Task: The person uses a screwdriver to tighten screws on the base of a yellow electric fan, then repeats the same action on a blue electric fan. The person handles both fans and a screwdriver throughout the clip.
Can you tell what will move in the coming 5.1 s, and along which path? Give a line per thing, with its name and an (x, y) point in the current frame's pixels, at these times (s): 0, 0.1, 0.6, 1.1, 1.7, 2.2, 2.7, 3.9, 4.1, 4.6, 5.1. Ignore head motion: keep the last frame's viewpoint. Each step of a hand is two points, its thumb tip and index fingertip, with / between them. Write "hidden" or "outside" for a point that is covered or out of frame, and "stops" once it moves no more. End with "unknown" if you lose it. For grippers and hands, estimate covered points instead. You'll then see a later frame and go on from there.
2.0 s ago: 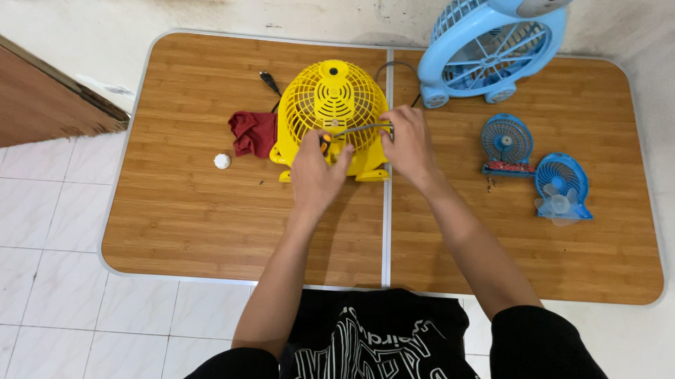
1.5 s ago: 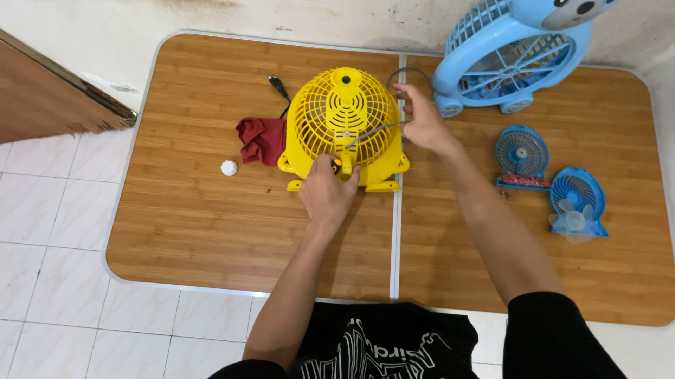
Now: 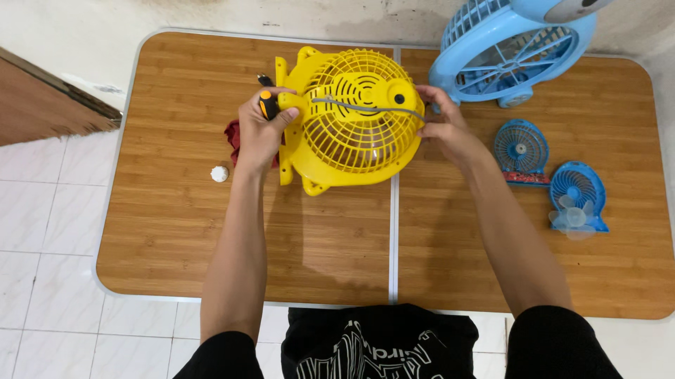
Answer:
yellow electric fan: (350, 119) (350, 123) (347, 133) (342, 128) stops
orange and black screwdriver: (268, 105) (270, 104) (269, 115) (260, 129) (258, 194) (255, 199) (302, 171) (367, 158) (366, 160) (370, 163) (379, 166)
grey power cord: (392, 109) (392, 114) (386, 130) (381, 133) stops
tiny metal screw: hidden hidden hidden hidden hidden hidden (323, 174) (384, 185) stops
left hand: (297, 109)/(294, 95) (298, 109)/(296, 94) (294, 117)/(289, 102) (283, 125)/(273, 111) (265, 194)/(256, 188) (267, 194)/(259, 189) (324, 168)/(324, 169) (377, 168)/(371, 146) (379, 168)/(370, 144) (382, 170)/(375, 146) (388, 176)/(384, 150)
right hand: (422, 132)/(414, 89) (419, 136)/(415, 97) (406, 154)/(409, 113) (374, 144)/(380, 110) (277, 201)/(271, 194) (278, 200)/(272, 190) (331, 176)/(331, 165) (385, 186)/(394, 172) stops

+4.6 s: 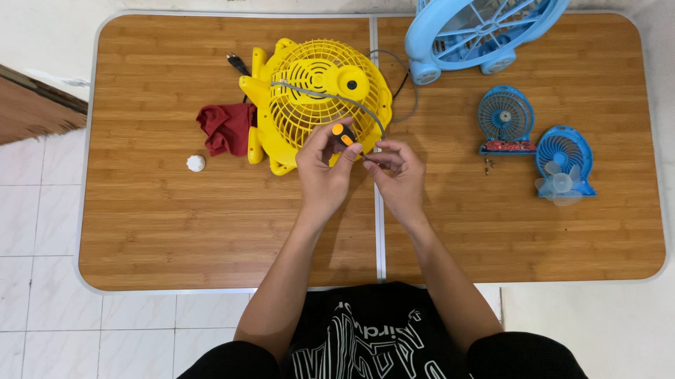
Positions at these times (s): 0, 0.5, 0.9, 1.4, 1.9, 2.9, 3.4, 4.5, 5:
orange and black screwdriver: (346, 138) (355, 141) (353, 137) (357, 139) (361, 143) stops
left hand: (359, 145)/(349, 119) (366, 150)/(359, 123) (365, 145)/(355, 120) (361, 149)/(358, 125) (362, 152)/(364, 130) (365, 149)/(364, 126) (361, 146)/(358, 132) (363, 149)/(356, 136) (363, 156)/(363, 132)
right hand: (367, 164)/(378, 144) (368, 162)/(376, 143) (366, 153)/(370, 137) (358, 152)/(365, 139) (359, 152)/(368, 142) (381, 139)/(382, 131) (367, 142)/(365, 128) (358, 145)/(368, 135) (365, 147)/(362, 138)

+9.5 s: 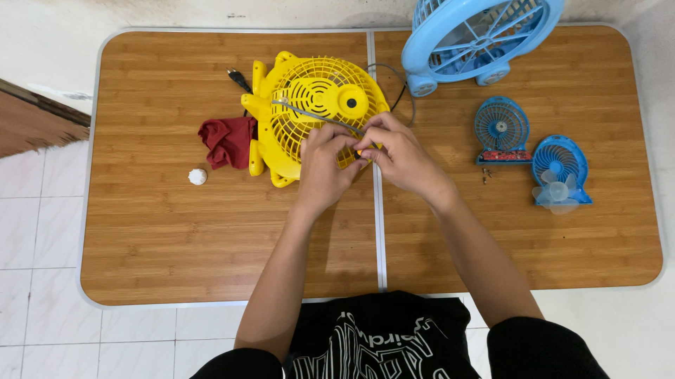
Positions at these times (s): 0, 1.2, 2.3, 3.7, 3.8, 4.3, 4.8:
orange and black screwdriver: (359, 153) (360, 152) (359, 152) (357, 144) (353, 142) (375, 165) (394, 184)
left hand: (364, 164)/(358, 145) (362, 163)/(353, 146) (361, 163)/(353, 148) (359, 157)/(352, 141) (358, 153)/(347, 138) (370, 173)/(364, 159) (387, 193)/(383, 181)
right hand: (363, 153)/(362, 149) (362, 151)/(355, 148) (361, 153)/(360, 150) (370, 145)/(366, 126) (375, 146)/(373, 127) (396, 173)/(391, 162) (418, 185)/(412, 176)

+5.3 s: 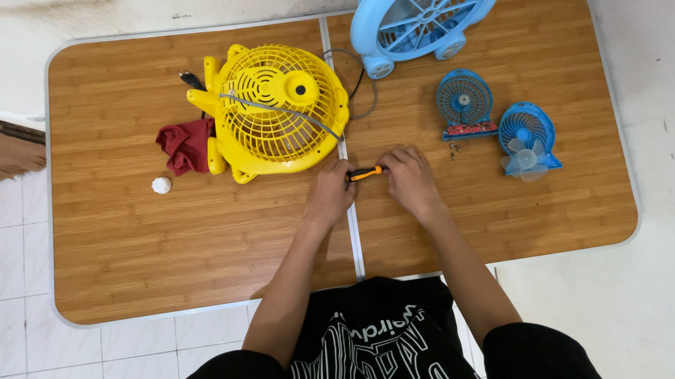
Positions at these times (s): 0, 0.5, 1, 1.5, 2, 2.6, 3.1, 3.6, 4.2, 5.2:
yellow electric fan: (275, 111) (275, 111) (281, 112) (282, 116) (278, 123) (274, 119) (286, 82) (254, 63) (226, 43) (225, 27)
orange and black screwdriver: (366, 173) (368, 176) (374, 188) stops
grey power cord: (320, 123) (320, 123) (320, 123) (320, 123) (317, 130) (298, 111) (293, 96) (300, 110) (305, 89) (294, 120)
left hand: (354, 183)/(351, 171) (350, 184)/(348, 166) (309, 175)/(298, 146) (308, 180)/(296, 144) (308, 177)/(278, 147) (296, 176)/(239, 145) (287, 142)/(277, 93) (263, 120)/(224, 74) (232, 98)/(183, 51) (192, 59)/(135, 20)
right hand: (388, 171)/(381, 164) (389, 172)/(376, 156) (346, 130)/(359, 108) (348, 133)/(356, 109) (346, 127)/(341, 123) (339, 108)/(338, 96) (310, 76)/(352, 47) (317, 52)/(325, 32) (322, 90)/(323, 58) (306, 39)/(313, 34)

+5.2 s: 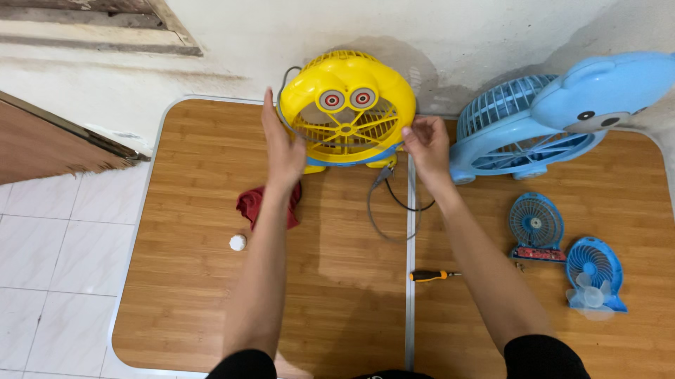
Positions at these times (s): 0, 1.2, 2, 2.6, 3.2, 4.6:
yellow electric fan: (346, 113) (352, 120) (352, 120) (352, 120) (343, 111) (367, 112)
grey power cord: (371, 195) (381, 188) (371, 85) (356, 51) stops
left hand: (301, 127)/(269, 89) (380, 261)/(384, 247) (298, 127)/(293, 122) (299, 108)/(289, 101) (292, 119)/(271, 91) (490, 180)/(492, 136)
right hand: (406, 129)/(411, 124) (395, 178)/(392, 174) (439, 105)/(445, 102) (424, 100)/(421, 93) (397, 130)/(416, 101) (555, 174)/(597, 154)

